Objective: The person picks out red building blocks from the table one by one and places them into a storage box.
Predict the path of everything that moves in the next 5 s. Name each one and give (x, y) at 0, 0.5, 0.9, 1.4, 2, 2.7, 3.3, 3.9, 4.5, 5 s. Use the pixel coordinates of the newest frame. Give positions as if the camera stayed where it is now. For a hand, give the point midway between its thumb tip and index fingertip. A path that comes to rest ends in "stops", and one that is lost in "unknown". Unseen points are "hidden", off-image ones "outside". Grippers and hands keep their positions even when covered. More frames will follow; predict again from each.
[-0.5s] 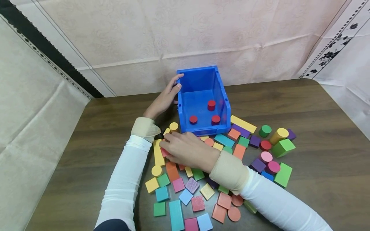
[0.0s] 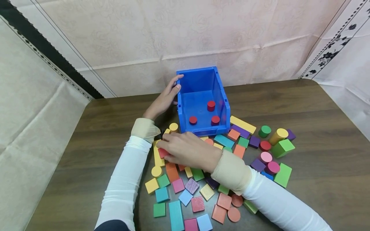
red square block: (163, 153) (165, 150) (167, 146) (172, 143) (177, 135) (182, 130) (185, 128) (188, 126) (190, 124) (191, 121)
right hand: (159, 154) (161, 151) (162, 147) (165, 145) (171, 139) (177, 134) (179, 131) (182, 130) (185, 127) (186, 123)

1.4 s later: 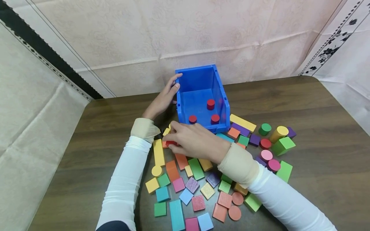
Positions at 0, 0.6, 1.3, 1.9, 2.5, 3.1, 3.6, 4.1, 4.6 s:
red square block: (171, 142) (176, 135) (181, 129) (185, 127) (188, 125) (190, 123) (190, 120) (193, 116) (194, 113)
right hand: (165, 145) (171, 139) (176, 133) (178, 130) (181, 129) (184, 126) (185, 122) (189, 116) (189, 115)

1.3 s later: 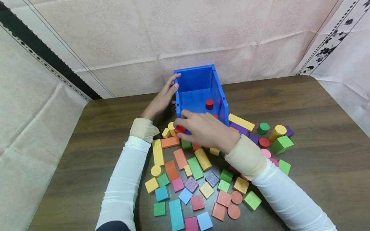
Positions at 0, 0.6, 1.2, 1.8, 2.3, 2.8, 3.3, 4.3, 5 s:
red square block: (180, 129) (184, 127) (186, 125) (189, 122) (189, 120) (191, 116) (193, 113) hidden hidden
right hand: (175, 133) (177, 130) (180, 129) (183, 126) (184, 122) (188, 116) stops

